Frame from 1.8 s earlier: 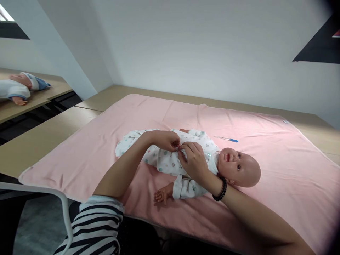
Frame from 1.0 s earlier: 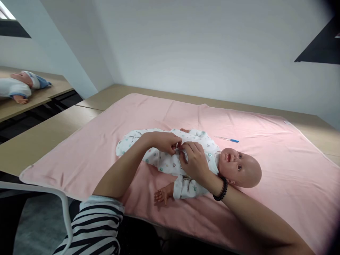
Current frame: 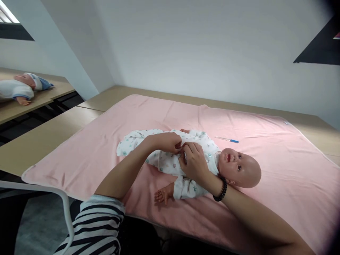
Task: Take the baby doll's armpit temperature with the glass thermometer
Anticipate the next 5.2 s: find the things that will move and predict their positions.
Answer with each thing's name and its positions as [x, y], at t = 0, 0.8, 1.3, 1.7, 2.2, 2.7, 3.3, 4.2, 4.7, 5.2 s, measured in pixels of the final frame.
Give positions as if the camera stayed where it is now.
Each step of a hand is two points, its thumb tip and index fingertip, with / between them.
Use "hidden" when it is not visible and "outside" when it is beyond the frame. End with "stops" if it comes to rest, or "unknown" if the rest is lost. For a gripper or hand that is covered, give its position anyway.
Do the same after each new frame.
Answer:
left hand: [178, 153]/[174, 151] [175, 151]/[176, 151] [172, 152]/[168, 149] [167, 150]/[166, 146] [175, 144]/[166, 140] [179, 130]/[173, 130] [176, 129]/[168, 135] [175, 131]/[170, 138] [175, 133]/[170, 139] unknown
right hand: [184, 154]/[182, 154] [182, 154]/[181, 152] [181, 152]/[181, 150] [208, 153]/[204, 150] [231, 148]/[227, 146] [232, 135]/[233, 136] [232, 136]/[236, 140] stops

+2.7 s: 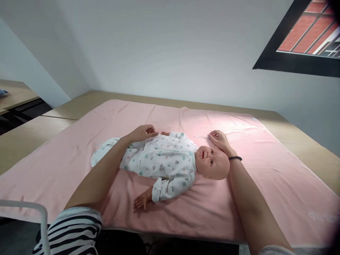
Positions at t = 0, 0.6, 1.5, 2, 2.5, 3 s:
left hand: [158, 135]/[152, 136] [156, 134]/[149, 141] [155, 136]/[151, 143] [156, 138]/[151, 144] unknown

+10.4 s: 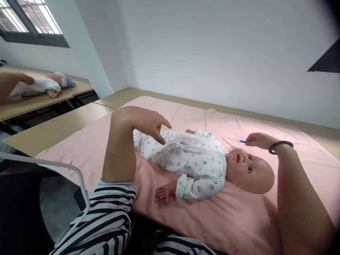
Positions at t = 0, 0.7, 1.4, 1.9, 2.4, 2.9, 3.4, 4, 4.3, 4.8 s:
glass thermometer with blue end: [236, 140] [236, 105] [280, 88] outside [271, 106] [272, 101] outside outside [253, 101] [267, 101]
left hand: [170, 137]/[174, 124] [207, 105]/[212, 102] [200, 87]/[204, 94] unknown
right hand: [245, 142]/[250, 144] [260, 113]/[264, 107] [283, 111]/[277, 102] outside [314, 121]/outside [264, 149]/[244, 102] [268, 163]/[259, 147] [268, 122]/[285, 90] [287, 103]/[291, 103] [333, 107]/[333, 103]

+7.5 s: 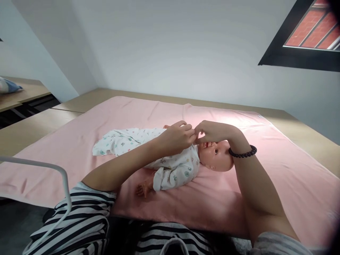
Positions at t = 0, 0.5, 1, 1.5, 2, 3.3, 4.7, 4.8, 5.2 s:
white patterned baby onesie: [160, 160] [158, 163] [147, 148] [149, 145] [154, 156] [142, 164] [151, 160] [151, 160] [148, 158]
left hand: [185, 137]/[190, 139] [187, 136]/[188, 140] [189, 138]/[190, 144] [191, 137]/[189, 144] [180, 141]/[179, 143] [175, 134]/[177, 141] [175, 138]/[177, 143] [173, 142]/[178, 141] [165, 143]/[168, 142]
right hand: [198, 143]/[202, 143] [199, 141]/[204, 141] [201, 139]/[202, 142] [200, 139]/[202, 143] [200, 135]/[196, 137] [186, 139]/[191, 142] [188, 140]/[192, 142] [187, 138]/[190, 142] [186, 136]/[187, 140]

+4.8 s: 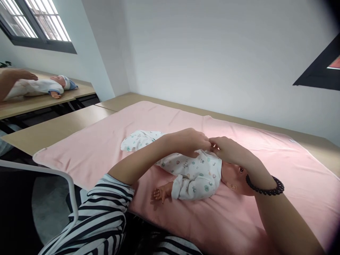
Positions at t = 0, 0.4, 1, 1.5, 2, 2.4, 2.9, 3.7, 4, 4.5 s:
left hand: [196, 150]/[200, 150] [189, 149]/[191, 149] [187, 151]/[186, 151] [185, 146]/[186, 146] [186, 146]/[186, 148] [187, 148]/[187, 149] [191, 151]/[190, 148] [184, 146]/[184, 148] [184, 143]/[183, 146] [185, 144]/[187, 146]
right hand: [210, 149]/[212, 153] [209, 146]/[209, 150] [211, 148]/[211, 153] [212, 152]/[213, 156] [213, 157]/[213, 158] [213, 157]/[213, 159] [211, 159]/[213, 159] [215, 151]/[217, 154] [217, 150]/[217, 153] [210, 156]/[206, 155]

